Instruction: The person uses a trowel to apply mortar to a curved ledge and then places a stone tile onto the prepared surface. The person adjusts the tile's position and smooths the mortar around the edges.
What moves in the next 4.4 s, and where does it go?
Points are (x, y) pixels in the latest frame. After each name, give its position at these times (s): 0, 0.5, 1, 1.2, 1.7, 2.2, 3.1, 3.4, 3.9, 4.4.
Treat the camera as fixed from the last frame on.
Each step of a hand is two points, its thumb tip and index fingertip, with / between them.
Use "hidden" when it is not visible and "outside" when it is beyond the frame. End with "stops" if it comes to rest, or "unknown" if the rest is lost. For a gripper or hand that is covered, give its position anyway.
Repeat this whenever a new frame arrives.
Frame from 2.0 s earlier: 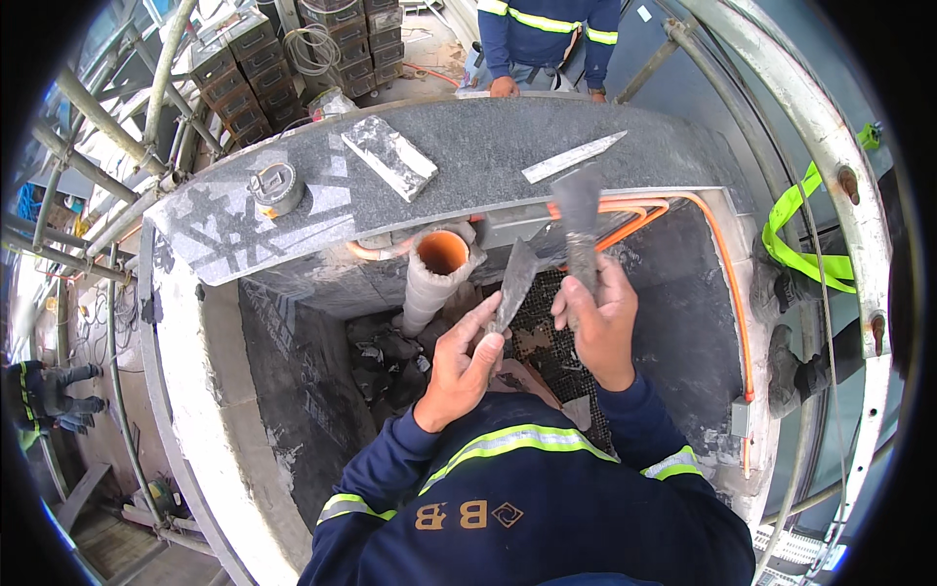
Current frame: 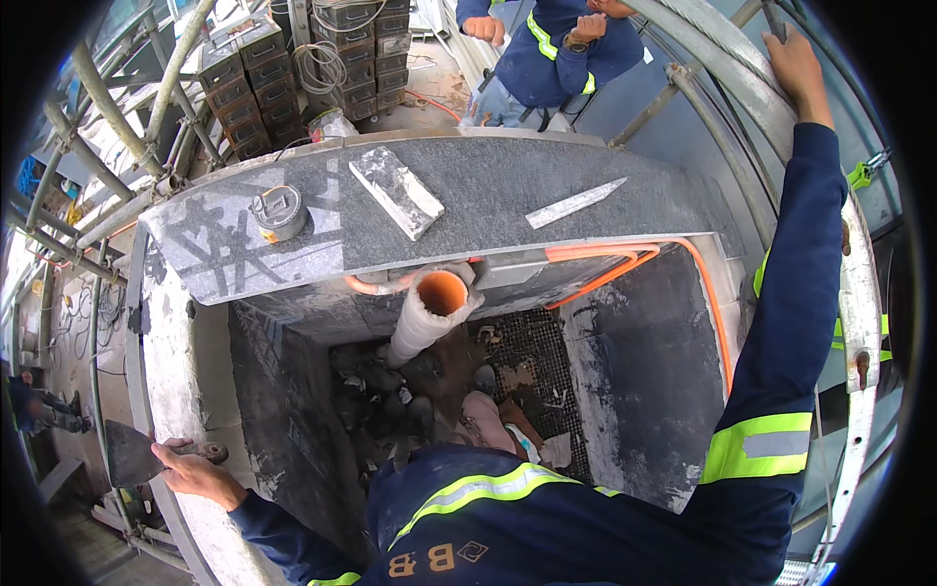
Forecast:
putty knife with dark gray handle: (775, 21) (766, 14) (756, 7) (767, 10) (768, 17) (769, 11) (768, 13) (766, 15) hidden hidden
left hand: (150, 447)/(183, 444) (161, 437)/(159, 422) (159, 438)/(183, 437) stops

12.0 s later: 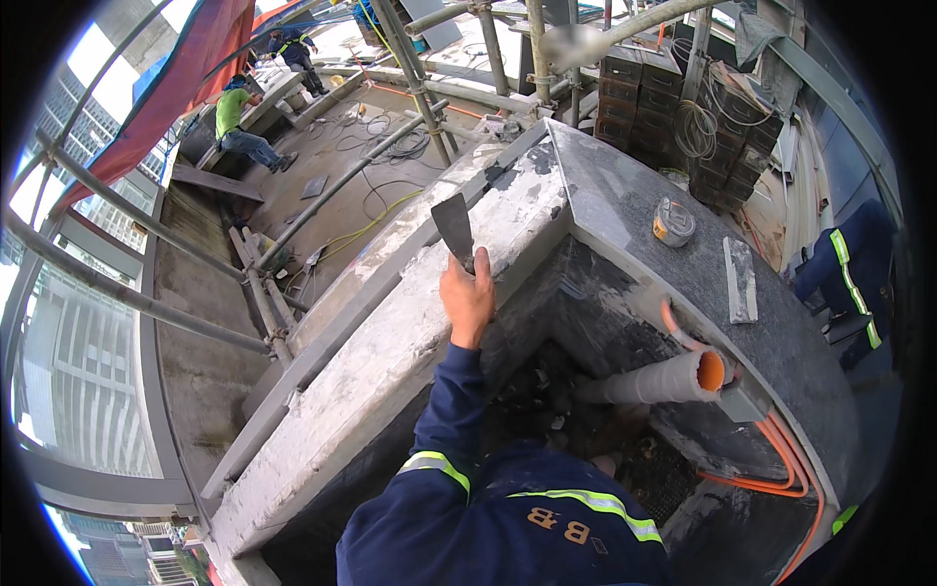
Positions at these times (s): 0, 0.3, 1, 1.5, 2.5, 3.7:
left hand: (484, 249)/(470, 244) (465, 249)/(465, 266) stops

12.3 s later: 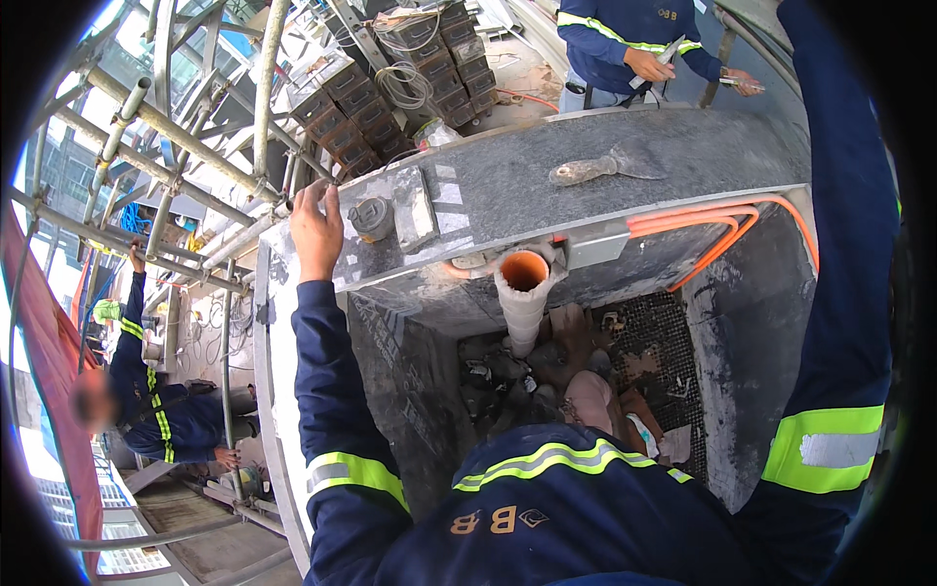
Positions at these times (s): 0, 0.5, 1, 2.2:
left hand: (336, 191)/(327, 185) (348, 220)/(342, 217) (346, 224)/(340, 221) (328, 222)/(320, 217)

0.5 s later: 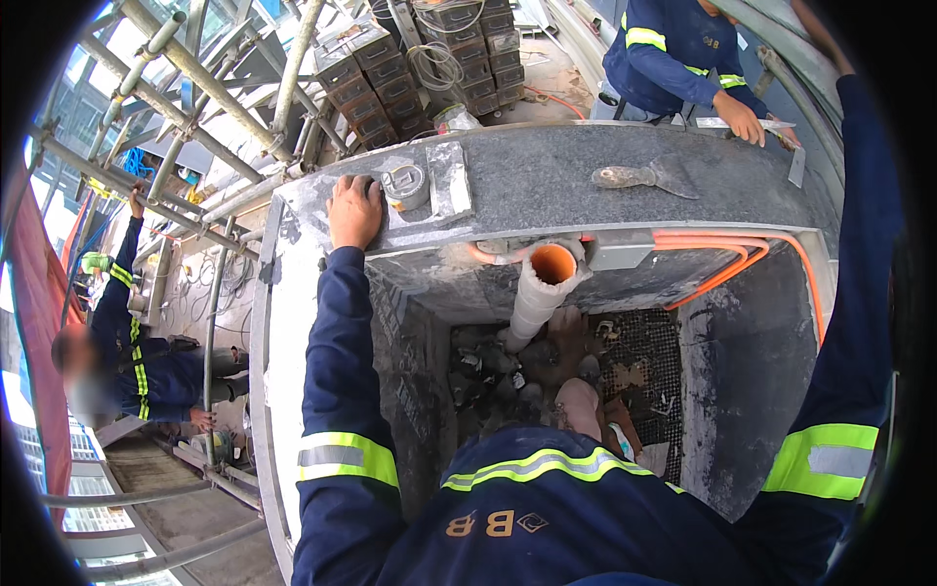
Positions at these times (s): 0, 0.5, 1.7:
left hand: (377, 185)/(370, 181) (374, 188)/(367, 185) (353, 184)/(344, 178)

